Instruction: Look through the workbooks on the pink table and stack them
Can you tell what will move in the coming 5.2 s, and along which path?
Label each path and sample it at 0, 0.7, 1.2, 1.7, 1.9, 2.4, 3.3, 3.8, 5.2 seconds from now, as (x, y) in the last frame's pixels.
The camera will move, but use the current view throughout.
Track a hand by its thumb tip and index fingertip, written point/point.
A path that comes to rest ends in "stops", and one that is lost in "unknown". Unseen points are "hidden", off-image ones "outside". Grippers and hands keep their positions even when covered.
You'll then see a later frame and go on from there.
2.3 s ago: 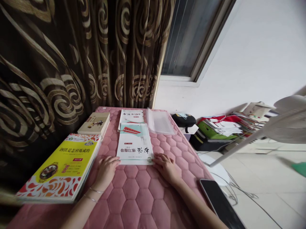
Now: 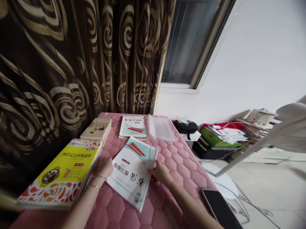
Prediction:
white and teal calligraphy workbook: (132, 170) (139, 155) stops
left hand: (109, 164)/(111, 164) (127, 138)/(129, 139) (125, 138)/(129, 138) (136, 171)/(139, 170) (132, 171)/(135, 170) (133, 169)/(135, 171) (113, 168)/(117, 170) (127, 170)/(129, 170) (117, 169)/(120, 170)

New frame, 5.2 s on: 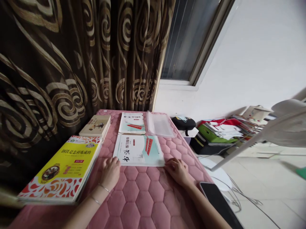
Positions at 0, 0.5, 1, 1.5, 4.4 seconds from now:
white and teal calligraphy workbook: (138, 149) (137, 149) (141, 172) (136, 177) (138, 156)
left hand: (117, 165)/(120, 166) (151, 164)/(151, 166) (136, 196)/(141, 195) (112, 176)/(115, 177) (121, 149)/(120, 146)
right hand: (167, 165)/(165, 166) (159, 151)/(157, 152) (151, 152)/(151, 151) (147, 157)/(148, 164) (152, 149)/(152, 153)

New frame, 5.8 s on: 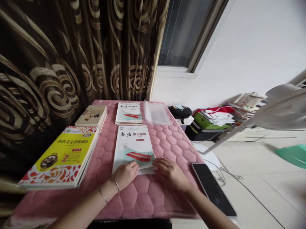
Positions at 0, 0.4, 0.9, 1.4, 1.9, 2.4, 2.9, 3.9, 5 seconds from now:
right hand: (156, 170)/(151, 164) (151, 158)/(148, 157) (150, 162)/(148, 157) (149, 160)/(145, 158) (158, 166)/(153, 157) (157, 168)/(153, 154) (147, 166)/(146, 163) (145, 160)/(145, 160) (139, 157)/(140, 160)

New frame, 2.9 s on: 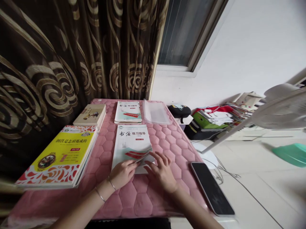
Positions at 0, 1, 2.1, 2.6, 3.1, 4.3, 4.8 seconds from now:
left hand: (133, 167)/(141, 164) (133, 165)/(140, 164) (133, 162)/(137, 162) (134, 162)/(136, 163) (134, 162)/(137, 163) (124, 165)/(126, 166) (116, 152)/(117, 145)
right hand: (147, 166)/(145, 162) (144, 159)/(144, 160) (138, 157)/(140, 159) (139, 158)/(139, 160) (137, 159)/(138, 159) (154, 165)/(150, 164) (150, 151)/(149, 152)

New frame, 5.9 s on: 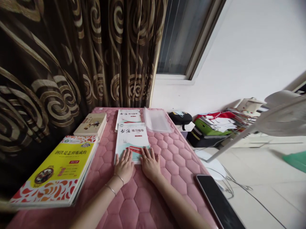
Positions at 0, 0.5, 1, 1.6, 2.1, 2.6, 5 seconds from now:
white and teal calligraphy workbook: (133, 142) (132, 143) (133, 140) (136, 132) (137, 132) (136, 135) (62, 176)
left hand: (130, 162)/(133, 152) (119, 144)/(120, 143) unknown
right hand: (141, 158)/(141, 149) (146, 143)/(147, 142) (149, 132)/(146, 135) (156, 134)/(154, 139) (153, 126)/(153, 132) (150, 126)/(152, 133) (83, 164)/(86, 172)

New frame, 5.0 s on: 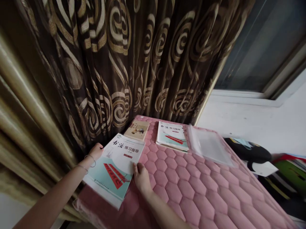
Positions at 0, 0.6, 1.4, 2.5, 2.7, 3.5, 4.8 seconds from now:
white and teal calligraphy workbook: (117, 165) (118, 167) (115, 165) (118, 158) stops
clear plastic book cover: (209, 144) (209, 144) (209, 144) (211, 141) (211, 141) (211, 196) (199, 192)
left hand: (105, 150)/(103, 149) (108, 151)/(111, 146) (124, 150)/(123, 143) (173, 177)/(176, 171) (173, 177)/(176, 171) (169, 167)/(172, 166) (189, 178)/(184, 175)
right hand: (134, 162)/(135, 171) (134, 163)/(133, 170) (147, 172)/(146, 177) (201, 148)/(199, 145) (199, 146)/(197, 145) (194, 211)/(185, 208) (198, 194)/(187, 185)

